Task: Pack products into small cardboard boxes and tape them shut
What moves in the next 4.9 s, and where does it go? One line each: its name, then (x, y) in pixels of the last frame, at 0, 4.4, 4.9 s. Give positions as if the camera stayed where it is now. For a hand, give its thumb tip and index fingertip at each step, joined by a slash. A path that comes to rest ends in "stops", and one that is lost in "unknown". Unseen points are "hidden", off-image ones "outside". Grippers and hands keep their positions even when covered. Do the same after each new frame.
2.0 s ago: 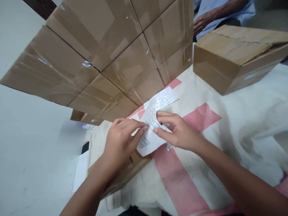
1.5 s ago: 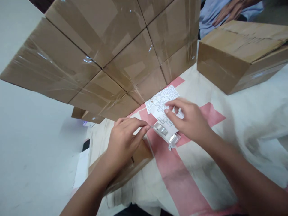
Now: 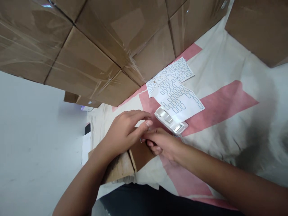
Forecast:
right hand: (140, 135)/(144, 141) (94, 129)/(96, 128) (89, 113)/(92, 116)

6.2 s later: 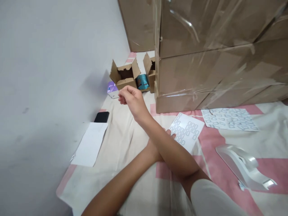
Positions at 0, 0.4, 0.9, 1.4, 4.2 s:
white label sheet with blue-outlined stickers: (185, 131) (191, 131) (187, 131) stops
small cardboard box with notched flaps: (125, 76) (125, 76) (125, 76) (125, 76) (172, 210)
left hand: (172, 156)/(173, 136) (191, 136)/(192, 123) (184, 125)/(180, 116) (124, 100)/(126, 102) unknown
right hand: (119, 91)/(123, 98) (105, 101)/(114, 107) (110, 99)/(117, 105) (128, 92)/(129, 92) outside

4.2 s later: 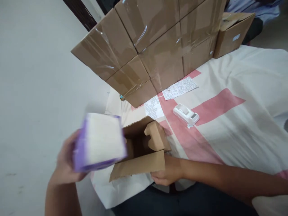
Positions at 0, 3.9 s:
small cardboard box with notched flaps: (142, 150) (134, 135)
right hand: (153, 178)/(158, 176) (155, 146)/(150, 133)

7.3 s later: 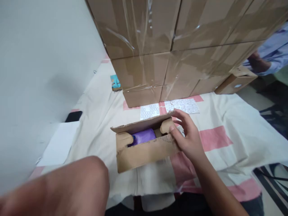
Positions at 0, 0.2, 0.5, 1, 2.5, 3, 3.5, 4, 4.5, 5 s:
small cardboard box with notched flaps: (145, 143) (151, 144) (153, 143) (152, 135) (143, 135) (143, 135) (143, 135) (143, 135) (143, 135) (141, 145)
white tape dispenser: hidden hidden hidden (181, 137) (176, 139) (180, 137) (184, 135) (187, 138) (183, 129) (183, 129)
right hand: (171, 127)/(174, 110) (172, 131)/(173, 110) (173, 134)/(167, 119) (190, 131)/(191, 138) (202, 147)/(214, 154) (206, 151)/(218, 164) unknown

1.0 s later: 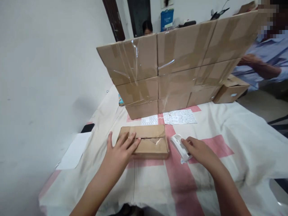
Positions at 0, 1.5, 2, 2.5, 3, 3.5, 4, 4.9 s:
small cardboard box with notched flaps: (145, 142) (137, 141) (137, 141) (137, 141) (137, 141) (137, 141) (135, 150) (138, 142)
white tape dispenser: (181, 148) (176, 149) (179, 147) (184, 145) (186, 148) (182, 138) stops
left hand: (137, 151)/(143, 141) (186, 154)/(179, 136) (191, 158)/(180, 135) (193, 159)/(182, 134) (183, 149)/(186, 144) (170, 157)/(171, 152) (115, 170)/(117, 172) (128, 145)/(126, 138)
right hand: (183, 139)/(186, 147) (194, 154)/(205, 161) (198, 159)/(211, 173) unknown

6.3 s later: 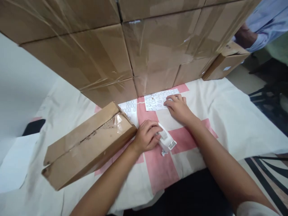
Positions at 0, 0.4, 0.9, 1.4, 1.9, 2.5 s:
small cardboard box with notched flaps: (90, 146) (90, 146) (90, 146) (109, 153) (109, 155) (107, 159)
right hand: (169, 105)/(164, 105) (171, 106)/(169, 107) (158, 122)/(157, 124) (138, 155)/(129, 146) (131, 152)/(134, 142) (132, 153)/(131, 137)

